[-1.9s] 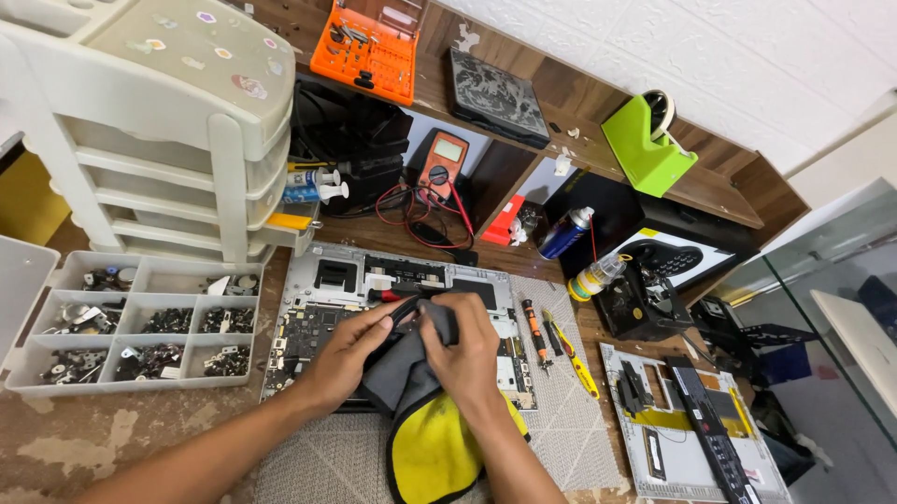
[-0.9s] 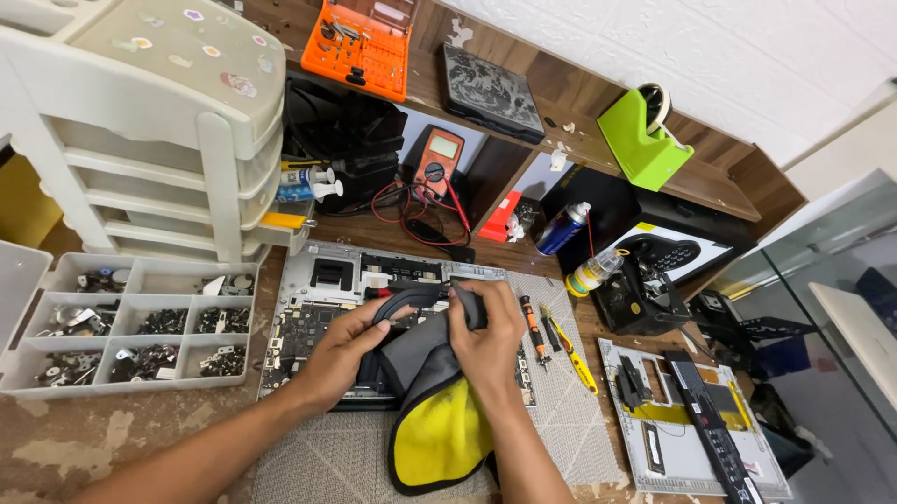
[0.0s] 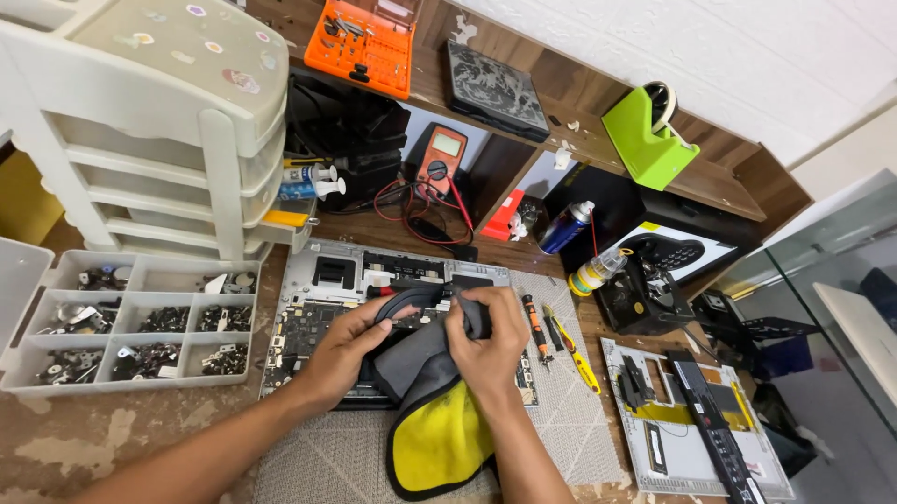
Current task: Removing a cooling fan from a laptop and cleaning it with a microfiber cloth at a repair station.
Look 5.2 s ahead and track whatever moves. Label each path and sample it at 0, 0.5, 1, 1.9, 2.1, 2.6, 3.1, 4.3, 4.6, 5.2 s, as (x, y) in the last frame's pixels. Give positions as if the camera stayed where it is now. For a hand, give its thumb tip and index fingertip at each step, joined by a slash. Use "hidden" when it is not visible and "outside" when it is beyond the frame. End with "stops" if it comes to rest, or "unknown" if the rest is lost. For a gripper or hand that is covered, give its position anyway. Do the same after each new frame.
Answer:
left hand: (392, 323)/(414, 294) (405, 337)/(424, 301) (401, 336)/(422, 300) (389, 313)/(412, 293) (391, 315)/(416, 296) (394, 315)/(419, 298) (387, 310)/(409, 291) (395, 316)/(419, 295) stops
right hand: (457, 298)/(460, 298) (406, 324)/(404, 316) (400, 337)/(401, 322) (448, 301)/(451, 293) (446, 305)/(453, 298) (447, 314)/(458, 312) (454, 307)/(463, 304) (430, 308)/(429, 303) (427, 312)/(423, 307) (424, 312)/(432, 307)

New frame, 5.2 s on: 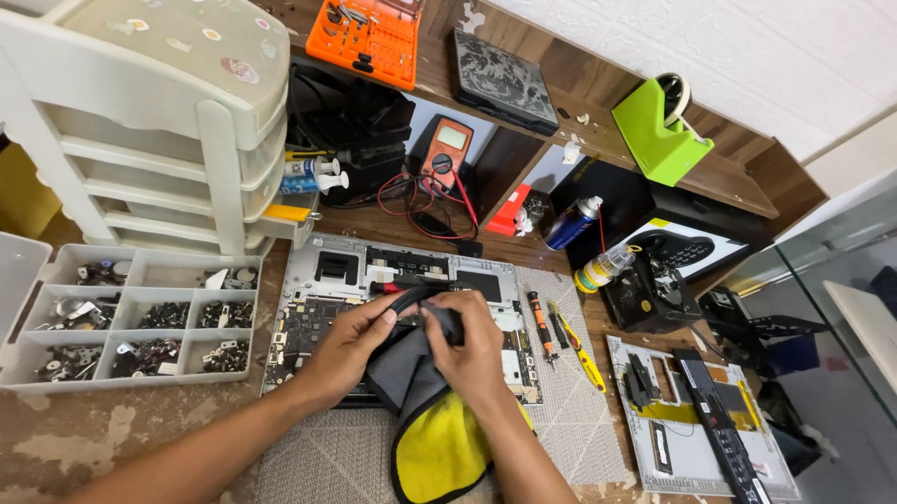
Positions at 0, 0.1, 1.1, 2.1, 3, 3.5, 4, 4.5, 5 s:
black laptop cooling fan with heat pipe: (402, 302) (403, 303) (393, 304) (406, 309) (405, 309) (402, 307) (402, 308) (387, 321) (382, 320)
left hand: (395, 316)/(421, 294) (395, 316)/(422, 294) (389, 306)/(412, 284) (401, 321)/(423, 295) (396, 321)/(423, 298) (395, 316)/(420, 293) (399, 318)/(423, 297) (374, 297)/(398, 275) (337, 283)/(356, 261)
right hand: (427, 309)/(435, 305) (424, 310)/(432, 305) (449, 316)/(457, 301) (433, 315)/(427, 309) (454, 299)/(451, 293) (464, 299)/(461, 289) (458, 300)/(455, 290) (464, 306)/(465, 300) (411, 367)/(406, 361)

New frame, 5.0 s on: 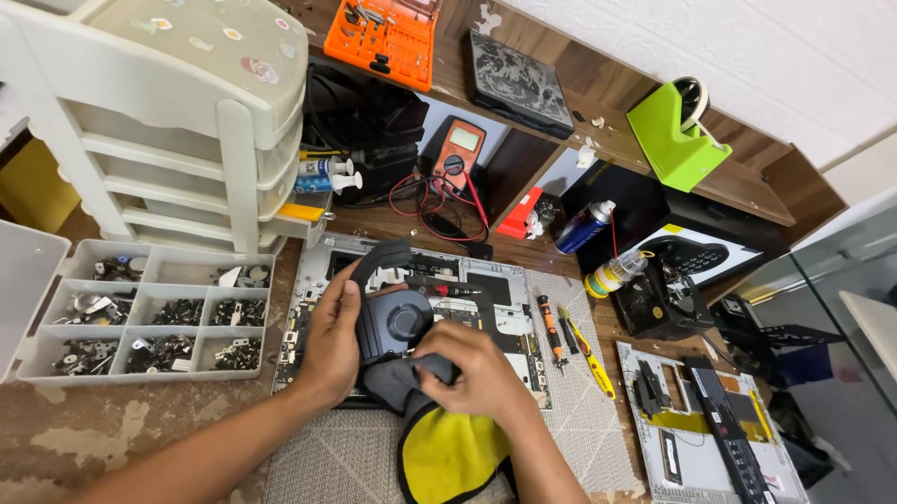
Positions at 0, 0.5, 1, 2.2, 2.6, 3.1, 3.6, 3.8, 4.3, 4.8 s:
black laptop cooling fan with heat pipe: (392, 321) (398, 318) (402, 319) (397, 312) (390, 309) (409, 312) (400, 309) (399, 306) (405, 311) (410, 310)
left hand: (348, 282)/(367, 260) (390, 306)/(397, 275) (394, 302)/(417, 287) (359, 283)/(394, 269) (341, 280)/(370, 262) (387, 310)/(422, 297) (366, 292)/(395, 277) (360, 289)/(390, 271) (375, 301)/(410, 301) (389, 310)/(425, 292)
right hand: (421, 368)/(415, 362) (431, 325)/(426, 321) (428, 312)/(432, 308) (408, 359)/(397, 343) (419, 354)/(408, 349) (400, 338)/(401, 332) (390, 358)/(384, 350) (401, 361)/(395, 352) (388, 354)/(395, 354) (383, 345)/(390, 346)

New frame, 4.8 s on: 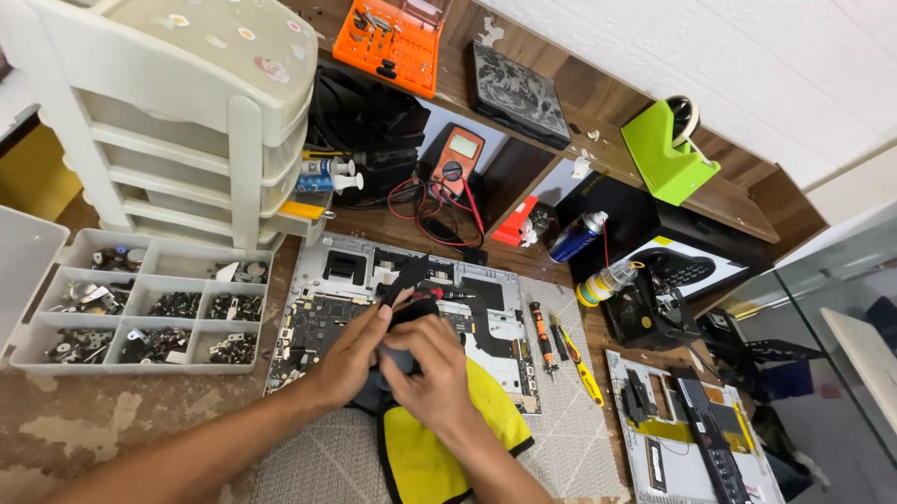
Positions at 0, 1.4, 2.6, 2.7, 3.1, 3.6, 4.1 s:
yellow and gray microfiber cloth: (425, 434) (438, 426) (439, 427) (443, 421) stops
left hand: (387, 310)/(422, 294) (368, 293)/(362, 272) (412, 339)/(426, 305) (412, 339)/(429, 301) (394, 312)/(396, 272) (404, 323)/(411, 284) (402, 325)/(417, 291)
right hand: (379, 344)/(387, 346) (436, 340)/(439, 327) (423, 332)/(427, 328) (445, 323)/(441, 321) (442, 341)/(436, 330) (440, 328)/(438, 321) (454, 318)/(459, 311)

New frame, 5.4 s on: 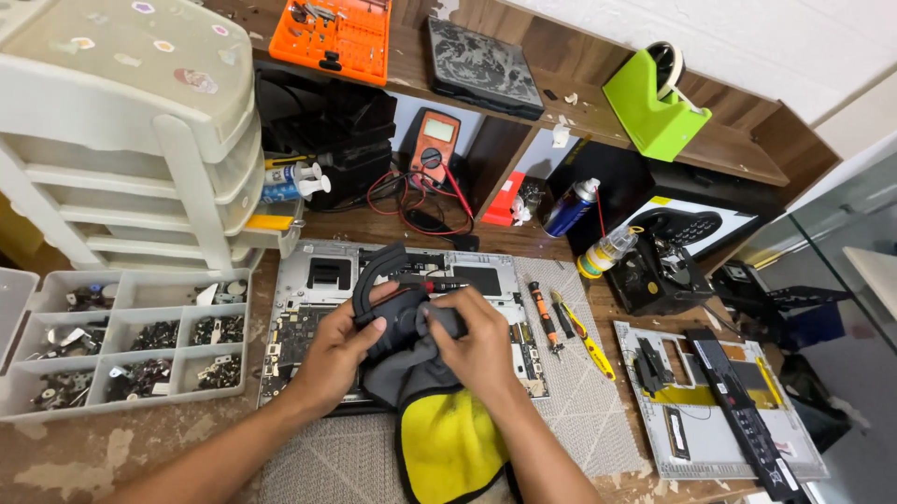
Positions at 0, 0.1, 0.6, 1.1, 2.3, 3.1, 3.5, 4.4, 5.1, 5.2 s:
left hand: (384, 321)/(395, 283) (386, 324)/(396, 284) (371, 313)/(376, 277) (390, 329)/(376, 274) (385, 331)/(385, 285) (369, 304)/(372, 274) stops
right hand: (429, 315)/(430, 304) (430, 311)/(434, 307) (443, 324)/(438, 315) (417, 342)/(418, 332) (439, 335)/(429, 323) (422, 364)/(394, 309) (420, 368)/(421, 345) (410, 374)/(392, 314) (408, 372)/(433, 361) (408, 373)/(432, 361)

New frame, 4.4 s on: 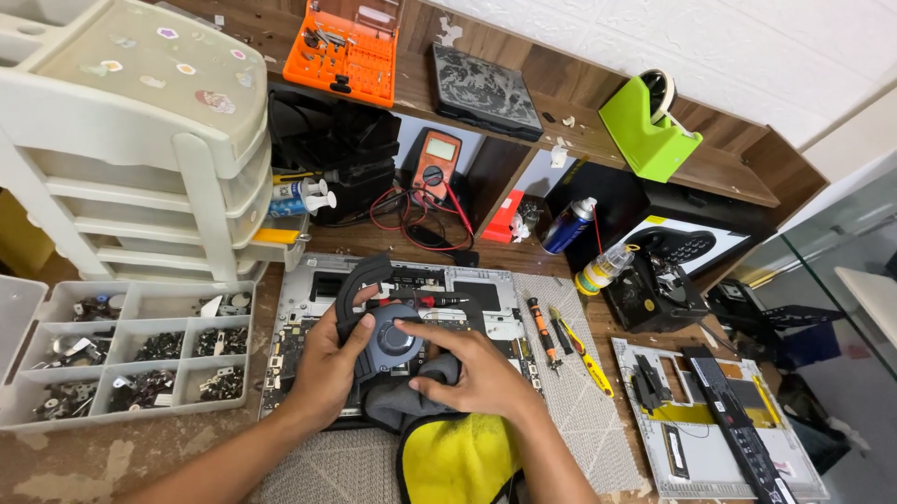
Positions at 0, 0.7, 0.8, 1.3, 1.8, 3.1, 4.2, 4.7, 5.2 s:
yellow and gray microfiber cloth: (448, 435) (448, 435) (449, 436) (448, 430) (441, 431) (432, 441) (431, 426) (436, 427) (441, 431)
left hand: (372, 319)/(377, 286) (373, 318)/(380, 289) (373, 319)/(379, 289) (372, 317)/(380, 288) (375, 328)/(402, 302) (358, 304)/(388, 281) (386, 322)/(423, 307) (385, 323)/(419, 304) (350, 300)/(381, 280)
right hand: (411, 384)/(393, 325) (409, 383)/(434, 372) (409, 384)/(433, 372) (423, 355)/(430, 350) (425, 325)/(434, 321) (408, 377)/(401, 363) (421, 337)/(422, 333) (431, 331)/(428, 323) (424, 358)/(417, 350)

